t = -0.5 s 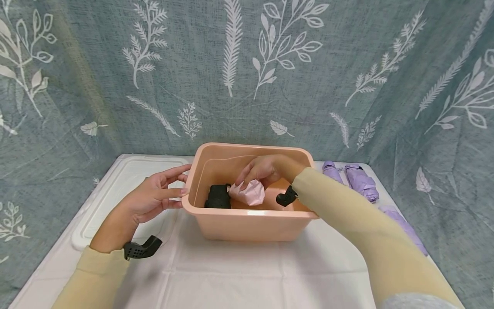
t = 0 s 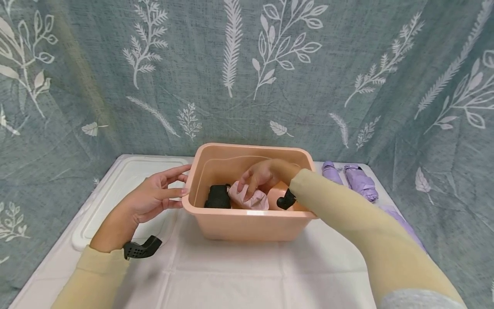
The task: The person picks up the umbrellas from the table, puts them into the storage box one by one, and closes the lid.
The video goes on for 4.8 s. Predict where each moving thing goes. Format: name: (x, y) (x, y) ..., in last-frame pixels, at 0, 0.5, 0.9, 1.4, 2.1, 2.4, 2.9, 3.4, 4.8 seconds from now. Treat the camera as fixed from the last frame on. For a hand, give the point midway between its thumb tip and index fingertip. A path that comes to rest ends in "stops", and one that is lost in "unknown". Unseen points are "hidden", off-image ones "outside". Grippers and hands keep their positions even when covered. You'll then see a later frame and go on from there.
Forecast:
pink folded umbrella: (248, 197) (246, 198) (245, 198) (243, 198) (239, 199) (237, 200) (235, 200) (235, 199) (241, 199)
right hand: (233, 196) (234, 201) (235, 201) (236, 202) (237, 205) (233, 204) (229, 203) (230, 204) (239, 181)

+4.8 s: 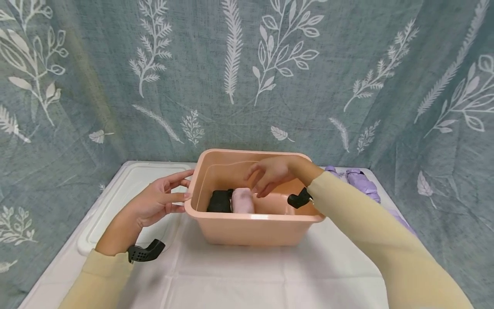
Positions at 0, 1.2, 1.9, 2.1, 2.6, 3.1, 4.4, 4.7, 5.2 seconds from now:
flat lavender folded umbrella: (406, 226) (406, 226) (406, 226) (406, 226) (406, 226) (406, 226) (406, 226) (406, 226) (401, 235)
right hand: (240, 185) (280, 168) (327, 180) (338, 186) (362, 200) (375, 208) (383, 219) (382, 221) (381, 223)

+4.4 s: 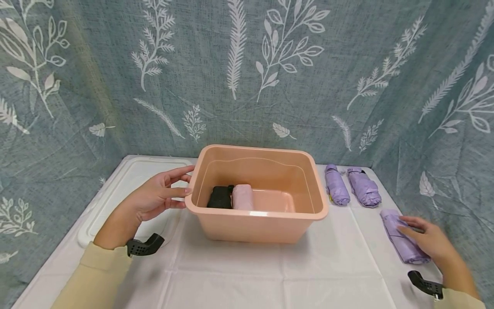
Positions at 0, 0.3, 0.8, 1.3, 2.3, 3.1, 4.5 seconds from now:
flat lavender folded umbrella: (404, 236) (404, 236) (404, 236) (402, 236) (399, 236) (387, 230) (363, 200)
right hand: (384, 219) (383, 221) (382, 224) (381, 224) (378, 223) (367, 220) (349, 196)

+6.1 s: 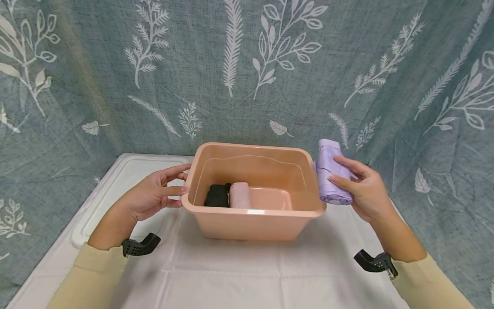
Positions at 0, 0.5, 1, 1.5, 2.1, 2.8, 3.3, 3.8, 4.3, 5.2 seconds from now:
flat lavender folded umbrella: (333, 172) (320, 169) (305, 162) (291, 159) (276, 165) (267, 171) (262, 179) (258, 185) (259, 190) (261, 196)
right hand: (318, 166) (304, 161) (290, 155) (275, 152) (258, 159) (246, 166) (241, 174) (237, 178) (240, 185) (242, 193)

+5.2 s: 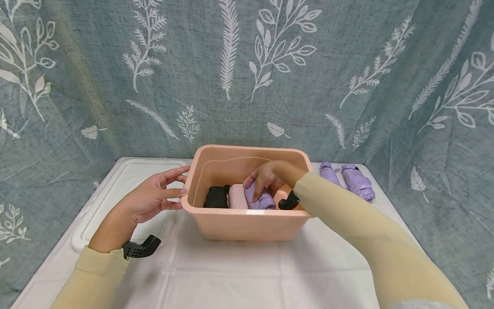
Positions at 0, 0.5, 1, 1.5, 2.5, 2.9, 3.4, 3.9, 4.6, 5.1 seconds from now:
right hand: (241, 194) (246, 196) (248, 195) (243, 196) (239, 196) (239, 187) (245, 179) (254, 170) (292, 153) (319, 155)

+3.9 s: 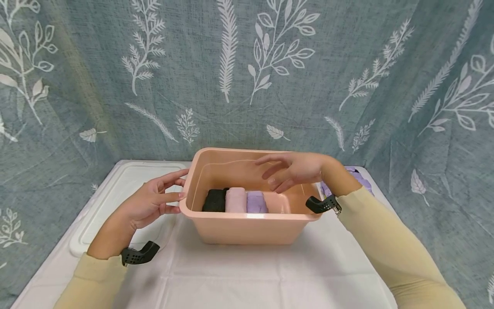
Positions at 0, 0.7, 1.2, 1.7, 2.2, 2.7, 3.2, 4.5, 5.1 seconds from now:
right hand: (253, 173) (291, 155) (318, 158) (336, 161) (343, 167) (347, 173) (343, 178) stops

